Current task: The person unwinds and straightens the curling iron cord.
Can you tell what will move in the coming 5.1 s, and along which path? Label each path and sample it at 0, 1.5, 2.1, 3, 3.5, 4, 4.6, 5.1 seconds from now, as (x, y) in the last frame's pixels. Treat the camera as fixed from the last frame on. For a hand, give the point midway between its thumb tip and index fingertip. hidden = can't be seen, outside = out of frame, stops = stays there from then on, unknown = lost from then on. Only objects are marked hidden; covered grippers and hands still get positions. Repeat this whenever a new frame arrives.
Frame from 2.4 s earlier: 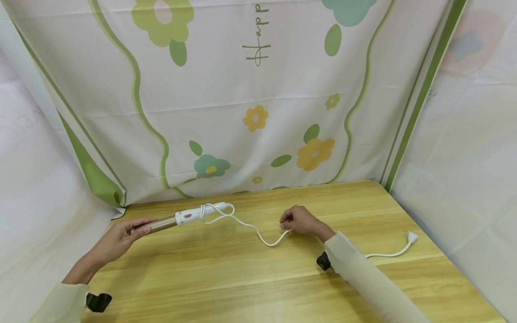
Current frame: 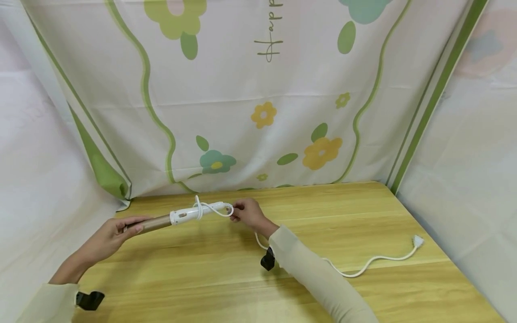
right hand: (226, 212) (242, 235) (247, 209) (261, 185) (271, 221) (278, 236) (281, 234) (269, 225)

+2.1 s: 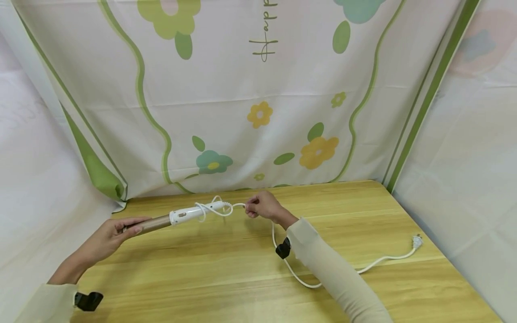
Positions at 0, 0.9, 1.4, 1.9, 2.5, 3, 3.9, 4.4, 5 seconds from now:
white and gold curling iron with cord: (175, 217) (175, 220) (173, 216) (172, 213) stops
right hand: (244, 209) (257, 185) (267, 221) (275, 236) (278, 234) (266, 225) (253, 230) (252, 216) (231, 224)

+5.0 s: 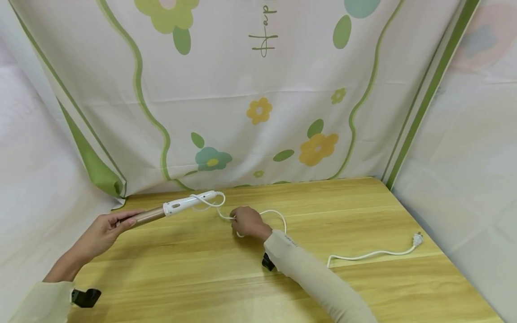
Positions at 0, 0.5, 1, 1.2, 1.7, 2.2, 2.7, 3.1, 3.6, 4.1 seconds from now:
white and gold curling iron with cord: (168, 208) (169, 213) (169, 216) (167, 218) (155, 231) (144, 238) (143, 244) stops
left hand: (137, 218) (136, 222) (136, 224) (134, 228) (120, 249) (112, 261) (121, 277) (126, 282) (126, 280) (131, 273)
right hand: (230, 221) (235, 195) (243, 182) (244, 186) (239, 199) (237, 209) (234, 211) (231, 213) (228, 216) (222, 208)

